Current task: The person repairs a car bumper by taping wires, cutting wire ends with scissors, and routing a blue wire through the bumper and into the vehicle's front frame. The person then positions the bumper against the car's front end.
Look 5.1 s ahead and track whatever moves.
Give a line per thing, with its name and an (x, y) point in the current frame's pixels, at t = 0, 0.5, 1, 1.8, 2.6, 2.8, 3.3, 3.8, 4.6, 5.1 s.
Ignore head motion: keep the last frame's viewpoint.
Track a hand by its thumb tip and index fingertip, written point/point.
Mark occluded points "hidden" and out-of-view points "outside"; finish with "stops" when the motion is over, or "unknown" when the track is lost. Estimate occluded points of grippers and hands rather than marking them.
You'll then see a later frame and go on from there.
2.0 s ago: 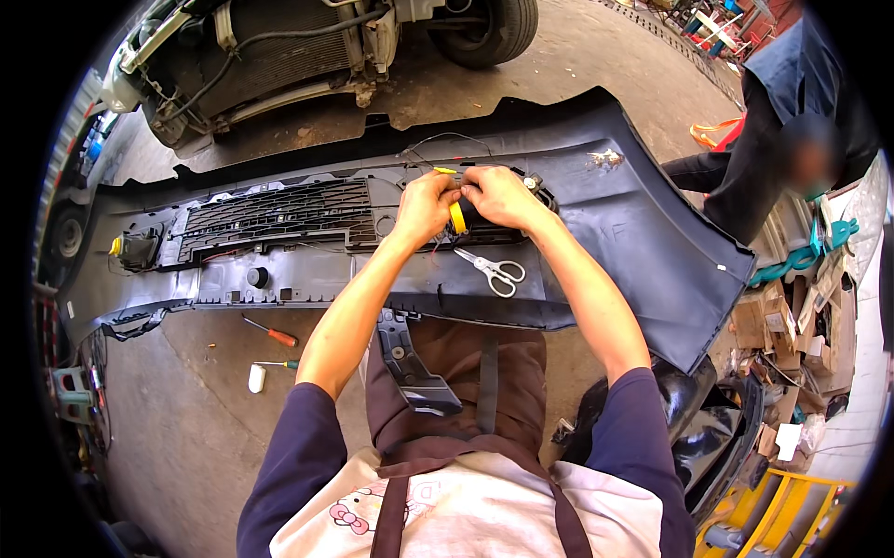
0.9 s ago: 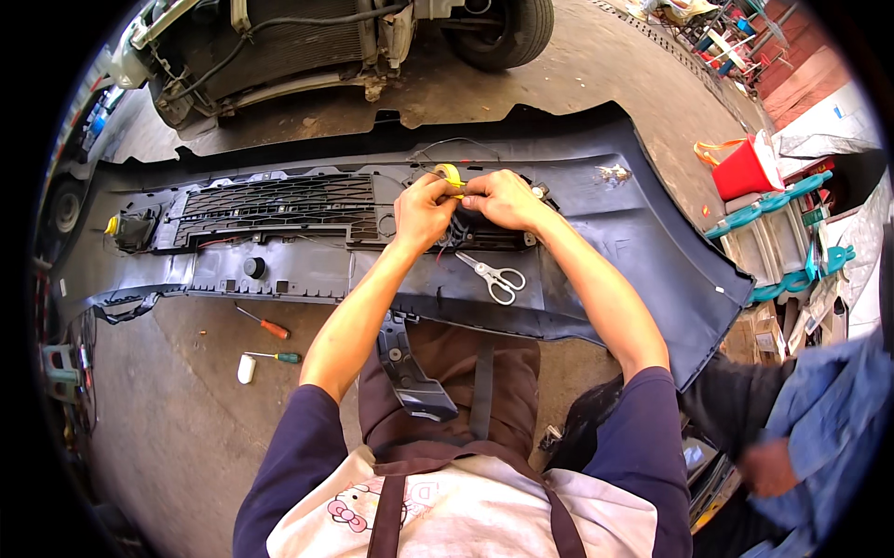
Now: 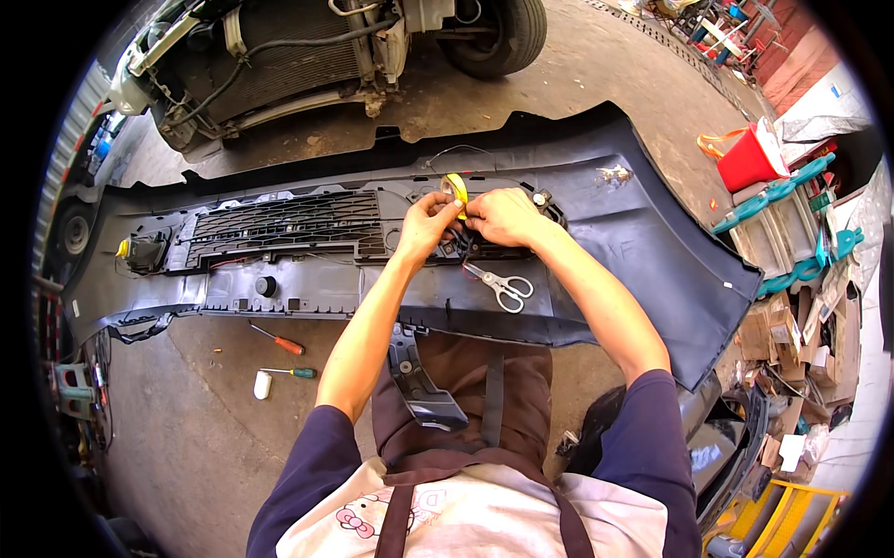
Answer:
yellow tape roll: (455, 188) (459, 237) (456, 233) (448, 238) (460, 189) (446, 184) (439, 179) (431, 204) (442, 185) (429, 178)
wire with yellow-taped splice: (462, 213) (458, 197) (459, 198) (457, 189) (456, 208) (454, 206) (456, 198) (460, 204) (453, 194) (457, 169)
left hand: (457, 202)/(456, 203) (441, 219)/(450, 188) (466, 222)/(462, 197) (457, 213)/(457, 197) (460, 215)/(449, 202) (457, 213)/(453, 198) (448, 198)/(443, 195) (430, 216)/(442, 196) (436, 179)/(441, 188) (430, 173)/(433, 171)
right hand: (472, 223)/(476, 221) (473, 221)/(480, 217) (472, 216)/(474, 212) (477, 217)/(474, 210) (465, 208)/(469, 204) (465, 212)/(467, 208) (466, 213)/(463, 204) (468, 218)/(466, 212) (456, 211)/(459, 203) (455, 204)/(456, 192)

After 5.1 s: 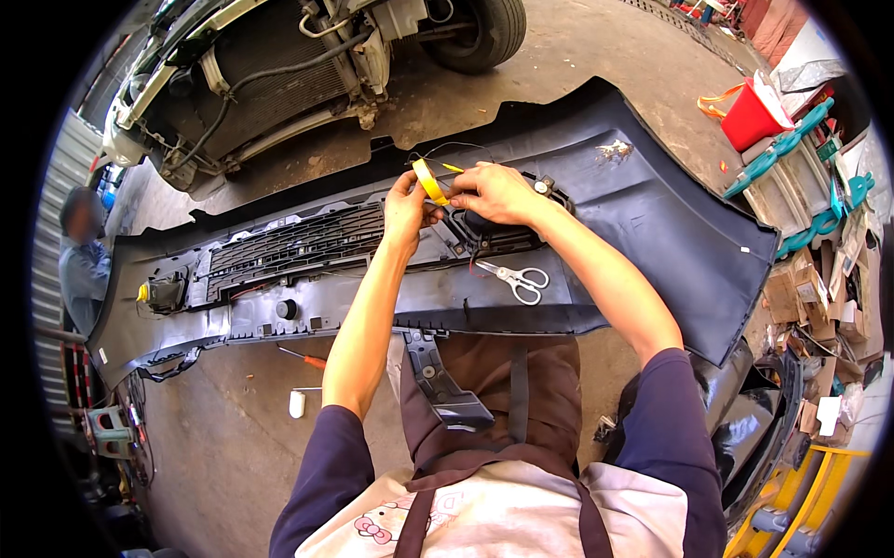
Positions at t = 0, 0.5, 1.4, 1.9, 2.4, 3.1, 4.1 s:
yellow tape roll: (427, 181) (448, 216) (447, 209) (441, 194) (441, 196) (442, 172) (437, 184)
wire with yellow-taped splice: (453, 169) (449, 174) (449, 182) (443, 192) (439, 192) (448, 191) (452, 196)
left hand: (427, 176)/(430, 174) (435, 191)/(439, 180) (450, 201)/(443, 197) (442, 199)/(431, 182) (442, 196)/(427, 196) (436, 198)/(426, 194) (442, 204)/(427, 206)
right hand: (455, 204)/(455, 192) (455, 192)/(457, 186) (466, 145)/(467, 147) (454, 185)/(451, 187) (422, 183)/(428, 177) (440, 161)/(442, 149) (424, 170)/(430, 159)

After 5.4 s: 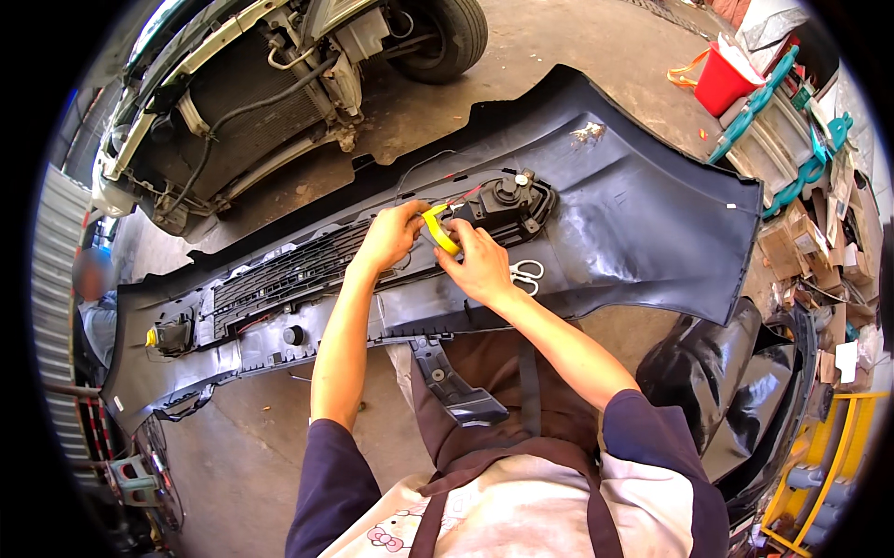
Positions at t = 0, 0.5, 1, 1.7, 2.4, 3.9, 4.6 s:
yellow tape roll: (441, 233) (441, 224) (443, 187) (446, 187) (456, 204) (430, 189) (439, 179)
left hand: (421, 220)/(427, 212) (430, 211)/(422, 209) (434, 212)/(427, 227) (442, 213)/(438, 205) (445, 204)/(442, 209) (433, 206)/(437, 223) (434, 211)/(430, 201)
right hand: (439, 250)/(451, 226) (436, 227)/(444, 213) (438, 208)/(440, 194) (481, 169)/(486, 174) (464, 181)/(460, 194) (451, 202)/(440, 191) (452, 182)/(468, 167)

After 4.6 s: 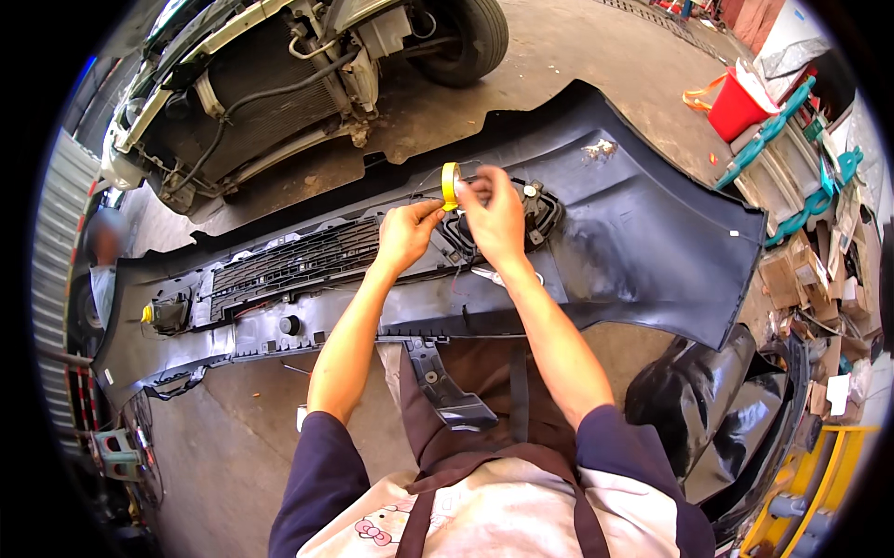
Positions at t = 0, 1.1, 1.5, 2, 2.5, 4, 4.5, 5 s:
yellow tape roll: (450, 183) (444, 214) (437, 201) (434, 192) (445, 185) hidden hidden hidden
wire with yellow-taped splice: (450, 208) (443, 208) (450, 209) (445, 207) (439, 206) (454, 194) (456, 186) (452, 173)
left hand: (442, 214)/(438, 203) (436, 209)/(441, 227) (449, 210)/(450, 234) (441, 222)/(436, 235) (438, 209)/(433, 220) (461, 199)/(448, 206) (457, 183)/(448, 193) (465, 179)/(450, 172)
right hand: (462, 187)/(479, 173) (454, 213)/(453, 214) (457, 206)/(452, 198) (433, 191)/(447, 181) (457, 178)/(462, 167) (453, 209)/(459, 214) (456, 213)/(458, 225) (519, 262)/(515, 258)

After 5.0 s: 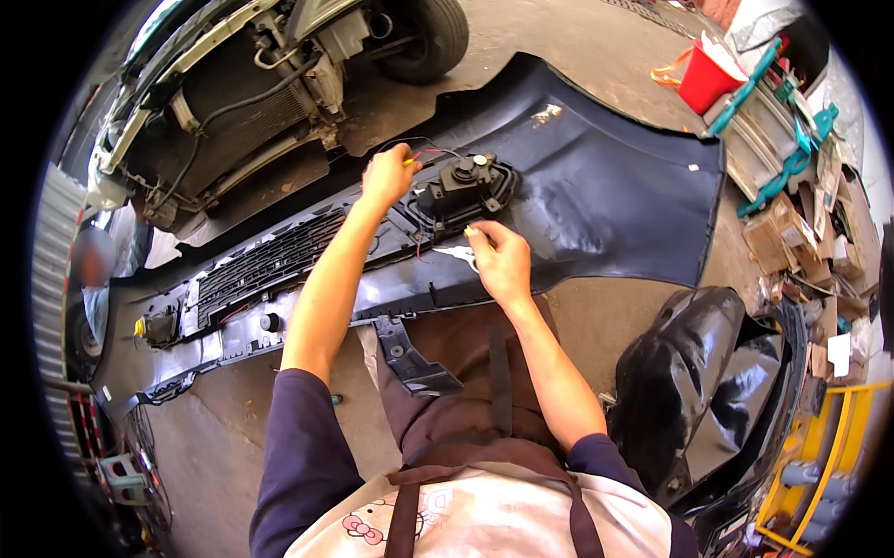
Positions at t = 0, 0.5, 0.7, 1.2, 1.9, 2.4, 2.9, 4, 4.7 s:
yellow tape roll: hidden (468, 249) (473, 248) (484, 250) (496, 237) (501, 213) (490, 257) (486, 263) (495, 257)
wire with yellow-taped splice: (411, 160) (408, 176) (409, 176) (380, 164) (393, 194) (396, 207) (386, 185) stops
left hand: (421, 163)/(407, 159) (415, 180)/(404, 183) (416, 185)/(413, 183) (362, 176)/(364, 167) (484, 184)/(461, 161) (478, 182)/(459, 165) (371, 239)/(376, 235) (367, 210)/(374, 209) (420, 224)/(419, 219)
right hand: (473, 231)/(471, 229) (472, 246)/(469, 245) (477, 245)/(472, 245) (488, 245)/(483, 241) (498, 244)/(507, 226) (502, 221)/(511, 206) (489, 262)/(497, 246) (487, 269)/(493, 251) (486, 269)/(493, 250)

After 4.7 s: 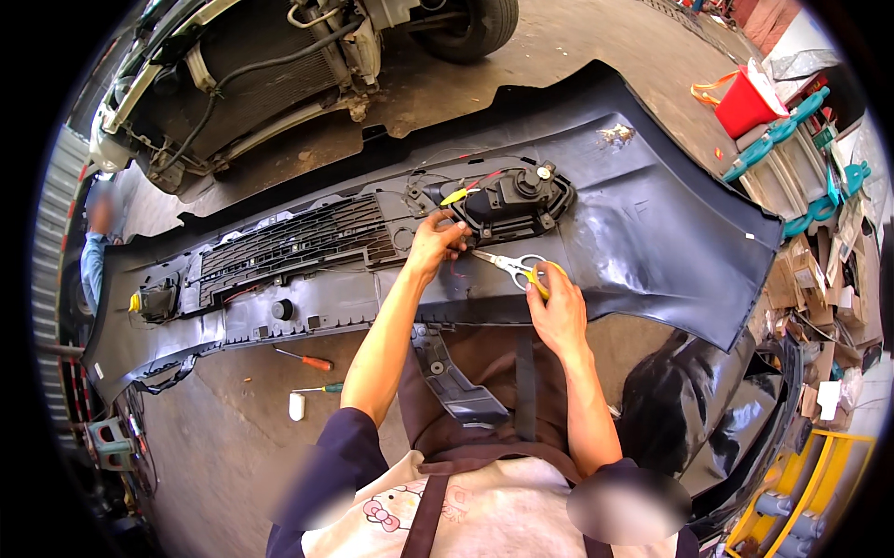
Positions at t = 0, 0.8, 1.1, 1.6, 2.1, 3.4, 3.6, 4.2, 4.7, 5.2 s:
yellow tape roll: (546, 278) (570, 254) stops
white-handled scissors: (513, 266) (509, 264) (506, 265) (518, 272) (548, 263) (508, 277) (495, 282) (501, 275) (508, 273) (551, 275)
thin black cable with red lead: (458, 248) (475, 273) (477, 267) (462, 261) (479, 262) (479, 227) (489, 233) (501, 234) (508, 234) (581, 237)
left hand: (462, 224)/(458, 216) (453, 227)/(466, 227) (457, 231)/(467, 228) (447, 225)/(452, 223) (446, 222)/(456, 220) (470, 242)/(474, 233) (476, 246)/(475, 242) (486, 245)/(482, 243) (492, 242)/(489, 241) (545, 236)/(541, 240)
right hand: (532, 286)/(541, 267) (532, 271)/(531, 265) (530, 269)/(529, 259) (535, 292)/(528, 267) (539, 291)/(532, 259) (483, 305)/(503, 266) (477, 309)/(498, 269) (485, 299)/(507, 262) (494, 295)/(515, 263) (539, 290)/(559, 272)

